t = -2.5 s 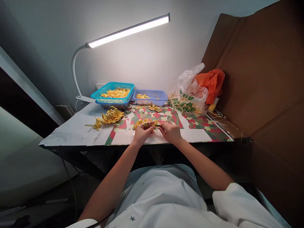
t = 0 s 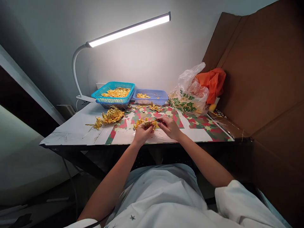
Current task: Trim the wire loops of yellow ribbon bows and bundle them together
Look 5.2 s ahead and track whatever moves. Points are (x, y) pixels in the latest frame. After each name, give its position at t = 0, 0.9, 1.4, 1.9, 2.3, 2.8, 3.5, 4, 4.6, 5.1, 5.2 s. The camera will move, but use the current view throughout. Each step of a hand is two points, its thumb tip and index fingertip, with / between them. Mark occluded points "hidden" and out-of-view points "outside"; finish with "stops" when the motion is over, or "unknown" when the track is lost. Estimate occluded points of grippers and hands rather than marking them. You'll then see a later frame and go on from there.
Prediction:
bunch of yellow ribbon bows with gold loops: (146, 124) (146, 124) (147, 124) (148, 124) (148, 124) (139, 120) (136, 120) (138, 120) (149, 110) (154, 114) (154, 115)
small dark red thread snips: (161, 121) (163, 124) (163, 126) (163, 125) (164, 125) (160, 134) (147, 117) (167, 116) (166, 111) stops
left hand: (157, 125)/(155, 124) (157, 125)/(153, 125) (156, 125)/(153, 126) (158, 125)/(154, 127) (157, 125)/(153, 126) (141, 116)/(138, 119) (131, 116)/(133, 116) (136, 116)/(138, 116) (154, 109)/(153, 108) (153, 109)/(154, 109) (154, 109)/(155, 109)
right hand: (156, 123)/(156, 121) (156, 127)/(157, 123) (158, 127)/(158, 129) (158, 127)/(160, 131) (159, 125)/(162, 129) (153, 124)/(155, 134) (144, 109)/(141, 116) (166, 105)/(163, 106) (156, 110)/(159, 111) (160, 108)/(159, 108) (158, 110)/(157, 109)

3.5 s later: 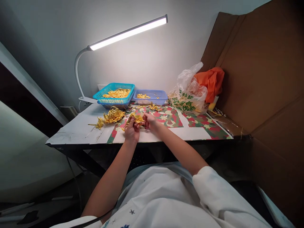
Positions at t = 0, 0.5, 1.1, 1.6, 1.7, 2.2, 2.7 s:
bunch of yellow ribbon bows with gold loops: (137, 120) (138, 119) (149, 109) (154, 114) (154, 115) (152, 114) (150, 108)
small dark red thread snips: (147, 117) (167, 115) (166, 110) (166, 111) (164, 111) hidden hidden
left hand: (131, 116)/(133, 116) (136, 115)/(138, 115) (153, 108)/(153, 107) (153, 108)/(154, 109) (154, 109)/(155, 109) (153, 109)/(154, 109) (145, 105)/(146, 105)
right hand: (144, 109)/(141, 116) (166, 104)/(163, 106) (156, 109)/(159, 111) (159, 108)/(159, 107) (157, 109)/(157, 108) (154, 116)/(151, 115) (159, 102)/(160, 101)

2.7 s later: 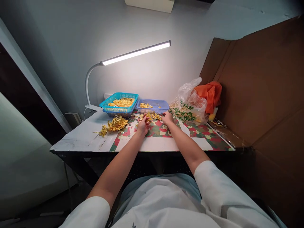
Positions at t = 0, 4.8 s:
bunch of yellow ribbon bows with gold loops: (152, 117) (157, 125)
left hand: (147, 114)/(148, 114) (159, 124)/(161, 123)
right hand: (161, 112)/(162, 111) (163, 126)/(166, 130)

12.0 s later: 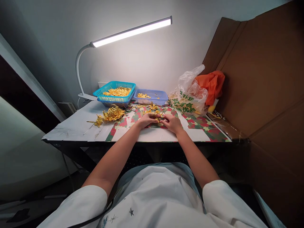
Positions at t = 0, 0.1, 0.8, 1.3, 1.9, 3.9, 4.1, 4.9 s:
bunch of yellow ribbon bows with gold loops: (156, 118) (156, 118) (157, 118) (157, 118) (157, 118) (152, 109) (150, 105) (149, 106)
small dark red thread snips: (163, 118) (163, 118) (163, 119) (163, 119) (163, 119) (170, 94) (172, 96) (170, 96)
right hand: (160, 121)/(162, 120) (160, 121)/(162, 120) (160, 121)/(161, 120) (160, 120)/(161, 121) (160, 120)/(162, 122) (166, 98)/(169, 100) (167, 97)/(169, 99) (166, 99)/(167, 99)

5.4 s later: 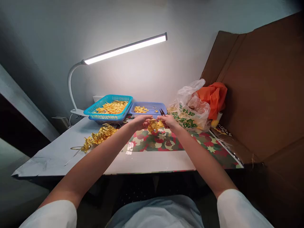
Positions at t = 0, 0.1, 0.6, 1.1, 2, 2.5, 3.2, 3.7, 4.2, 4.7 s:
small dark red thread snips: (163, 114) (163, 114) (163, 129) stops
left hand: (153, 114)/(154, 116) (153, 115)/(154, 116) (154, 129)/(151, 125) (155, 128)/(152, 127) (153, 130)/(149, 129) (152, 128)/(148, 125) (153, 129)/(148, 126) stops
right hand: (156, 116)/(159, 119) (157, 116)/(158, 120) (154, 132)/(160, 133) (155, 130)/(159, 133) (156, 129)/(157, 133) (156, 131)/(160, 134) (156, 131)/(162, 134) (153, 135)/(163, 135) stops

